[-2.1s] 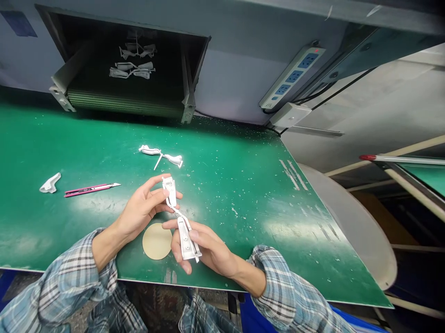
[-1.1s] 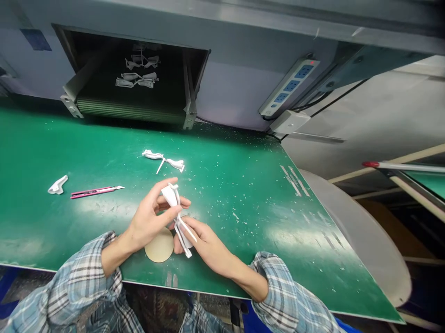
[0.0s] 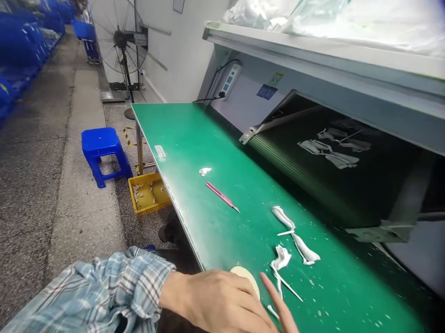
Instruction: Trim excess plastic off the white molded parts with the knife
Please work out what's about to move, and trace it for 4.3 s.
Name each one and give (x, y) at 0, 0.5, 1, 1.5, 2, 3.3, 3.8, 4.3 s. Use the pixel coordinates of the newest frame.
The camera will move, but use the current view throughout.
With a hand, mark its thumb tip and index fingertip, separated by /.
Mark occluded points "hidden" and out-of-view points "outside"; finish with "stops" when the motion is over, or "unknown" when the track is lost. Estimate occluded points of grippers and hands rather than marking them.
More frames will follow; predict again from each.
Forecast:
white molded parts on runner: (293, 234) (293, 234) (296, 229) (324, 283) (323, 311) (288, 311) (150, 287) (164, 246)
left hand: outside (149, 182)/(151, 177) (203, 233)/(219, 239) (309, 246)/(304, 220) (380, 289)/(350, 266) (326, 322)/(319, 273) (141, 308)/(162, 259) (167, 228)/(168, 209)

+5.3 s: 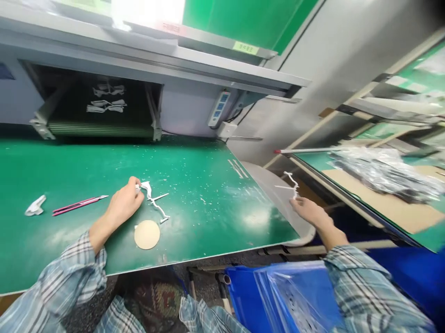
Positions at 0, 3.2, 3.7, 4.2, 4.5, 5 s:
white molded parts on runner: (105, 109) (111, 112) (159, 173) (168, 173) (167, 175) (159, 199)
white molded parts on runner: (108, 104) (105, 108) (158, 169) (180, 173) stops

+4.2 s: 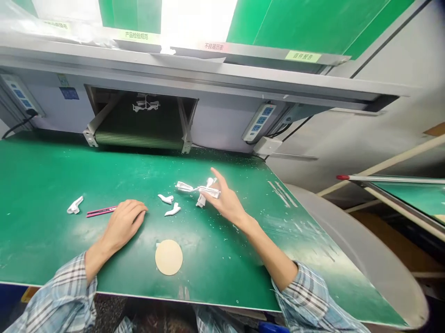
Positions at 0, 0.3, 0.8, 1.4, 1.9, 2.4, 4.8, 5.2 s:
white molded parts on runner: (197, 190) (197, 194) (186, 220) (186, 225) (186, 227) (186, 228) (435, 257) hidden
left hand: (143, 212)/(147, 212) (157, 215)/(159, 203) (184, 196)/(178, 192) (183, 200)/(179, 191) (182, 200)/(182, 200) (182, 202)/(182, 196) (352, 291)/(352, 259) (216, 250)/(232, 230)
right hand: (203, 191)/(211, 169) (207, 196)/(203, 185) (192, 224)/(179, 229) (194, 226)/(178, 234) (195, 228)/(175, 235) (195, 231)/(173, 235) (198, 202)/(186, 201) (205, 220)/(193, 213)

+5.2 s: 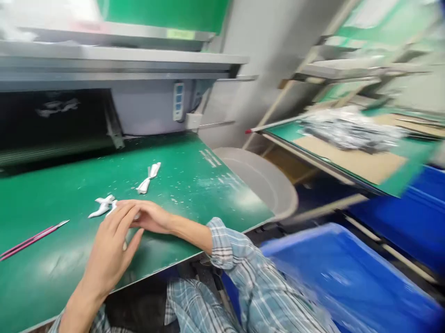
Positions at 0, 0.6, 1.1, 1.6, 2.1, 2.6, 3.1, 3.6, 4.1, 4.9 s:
white molded parts on runner: (149, 178) (149, 178) (149, 178) (149, 178) (149, 178) (149, 178) (133, 181) (113, 223) (114, 226) (117, 227)
white molded part: (131, 210) (124, 221) (119, 228) (120, 228) (119, 228) (102, 216) hidden hidden hidden hidden
left hand: (140, 230)/(144, 208) (119, 223)/(121, 211) (116, 219)/(124, 215) (116, 219)/(125, 216) (116, 223)/(122, 218) (101, 221)/(104, 214) (95, 215)/(99, 205) (97, 204)/(109, 198) (97, 206)/(109, 200) (102, 205)/(113, 200)
right hand: (128, 209)/(117, 207) (122, 214)/(117, 230) (121, 222)/(113, 234) (121, 223)/(113, 237) (121, 224)/(113, 235) (158, 175)/(152, 169) (138, 186)/(136, 189) (118, 227)/(108, 234) (118, 233)/(106, 238) (119, 232)/(107, 241)

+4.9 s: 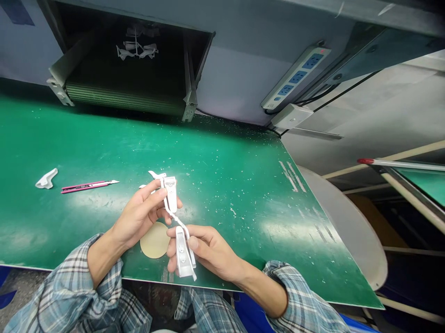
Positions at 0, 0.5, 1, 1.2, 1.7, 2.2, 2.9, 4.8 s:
pink utility knife: (89, 186) (89, 186) (89, 186) (89, 186) (89, 186) (89, 186) (89, 186) (100, 184)
white molded parts on runner: (177, 223) (180, 224) (177, 224) (177, 224) (177, 225) (179, 225) (172, 238) hidden
left hand: (168, 189)/(177, 185) (170, 188)/(178, 183) (168, 191)/(179, 188) (168, 191)/(178, 190) (169, 193)/(178, 192) (172, 191)/(177, 187) (174, 218)/(168, 195) (97, 190)/(99, 178)
right hand: (189, 240)/(162, 234) (191, 236)/(164, 234) (188, 240)/(162, 235) (187, 241)/(162, 236) (187, 243)/(162, 234) (191, 238)/(165, 237) (176, 254)/(166, 252) unknown

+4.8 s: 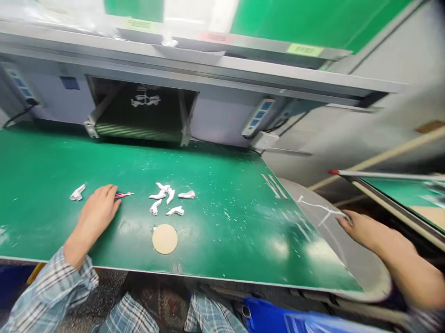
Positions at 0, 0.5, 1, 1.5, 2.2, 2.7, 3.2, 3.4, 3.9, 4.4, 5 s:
pink utility knife: (121, 195) (118, 193) (151, 199) (185, 213) (185, 217) (181, 213) (183, 208) (182, 209) (181, 210) (181, 210) (188, 203)
white molded part: (186, 194) (189, 194) (196, 197) (200, 214) (199, 216) (196, 212) (197, 211) (197, 212) (197, 213) (198, 206) (200, 207)
left hand: (120, 200)/(120, 190) (118, 194)/(115, 196) (151, 200)/(155, 199) (193, 215)/(188, 218) (196, 218)/(181, 226) (193, 213)/(185, 220) (188, 211)/(179, 210) (188, 211)/(174, 214) (190, 211)/(173, 217) (189, 211)/(179, 215) (183, 206)/(188, 204)

